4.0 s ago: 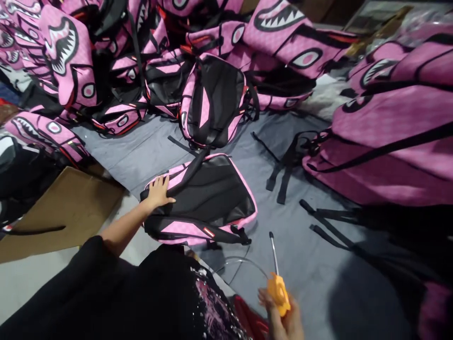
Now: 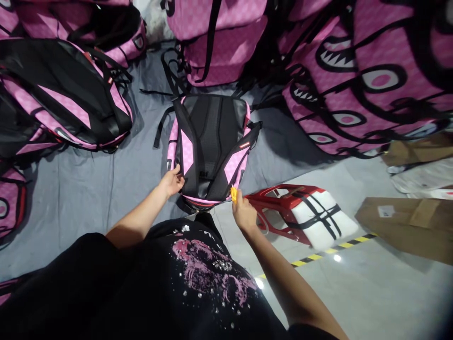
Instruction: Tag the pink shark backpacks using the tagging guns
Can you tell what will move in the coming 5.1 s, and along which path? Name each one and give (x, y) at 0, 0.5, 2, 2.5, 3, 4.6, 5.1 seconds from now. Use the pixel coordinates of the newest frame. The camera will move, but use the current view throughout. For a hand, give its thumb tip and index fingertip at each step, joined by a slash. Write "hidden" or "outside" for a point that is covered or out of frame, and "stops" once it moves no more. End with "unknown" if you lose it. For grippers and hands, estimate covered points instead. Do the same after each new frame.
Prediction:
orange tool gun with metal nozzle: (234, 195) (237, 194) (224, 227) (224, 223) (240, 233) (214, 187) (221, 189)
pink shark backpack: (209, 149) (211, 145) (209, 146) (232, 105) (209, 155) (208, 154) (183, 151)
left hand: (179, 165)/(184, 167) (181, 162)/(188, 166) (211, 201)/(227, 187) (202, 152)/(193, 135) (195, 216)/(200, 191) (219, 144)/(203, 158) (181, 143)/(176, 159)
right hand: (234, 201)/(239, 191) (236, 200)/(241, 189) (221, 233)/(223, 231) (218, 225)/(226, 209) (239, 232)/(235, 235) (213, 191)/(217, 187) unknown

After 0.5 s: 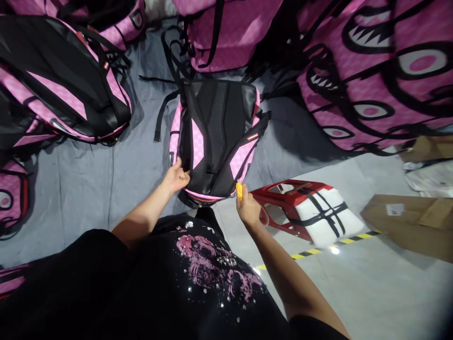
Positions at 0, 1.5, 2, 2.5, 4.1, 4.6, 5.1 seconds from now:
orange tool gun with metal nozzle: (239, 191) (225, 224) (225, 224) (241, 231) (215, 184) (223, 188) (233, 192)
pink shark backpack: (214, 140) (212, 141) (240, 96) (212, 151) (210, 152) (182, 148) (174, 151)
left hand: (182, 157)/(190, 162) (212, 199)/(229, 185) (204, 149)/(194, 130) (195, 214)/(201, 189) (222, 141)/(205, 155) (181, 140)/(175, 156) (175, 136)/(170, 151)
right hand: (238, 197)/(244, 186) (222, 231)/(223, 228) (219, 226)/(227, 209) (239, 232)/(235, 233) (215, 189)/(219, 185) unknown

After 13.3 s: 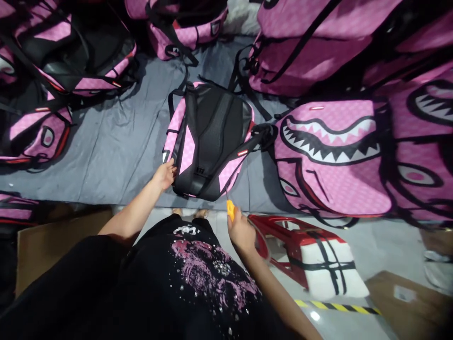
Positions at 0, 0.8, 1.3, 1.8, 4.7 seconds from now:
orange tool gun with metal nozzle: (231, 210) (233, 196) (221, 198) (209, 200) (221, 221)
pink shark backpack: (209, 140) (209, 130) (206, 132) (211, 128) (176, 159)
left hand: (173, 159)/(176, 161) (169, 151)/(185, 160) (199, 181)/(198, 160) (205, 170)/(205, 165) (182, 144)/(176, 155)
right hand: (228, 213)/(234, 206) (231, 203)/(237, 197) unknown

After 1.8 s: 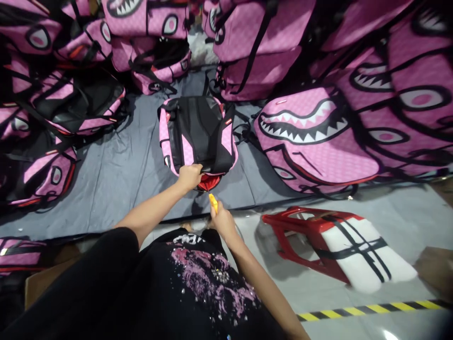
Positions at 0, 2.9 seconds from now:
orange tool gun with metal nozzle: (213, 202) (228, 217)
pink shark backpack: (198, 137) (173, 165)
left hand: (202, 174)/(201, 170) (176, 150)/(173, 162)
right hand: (212, 208)/(215, 205) (228, 203)/(238, 210)

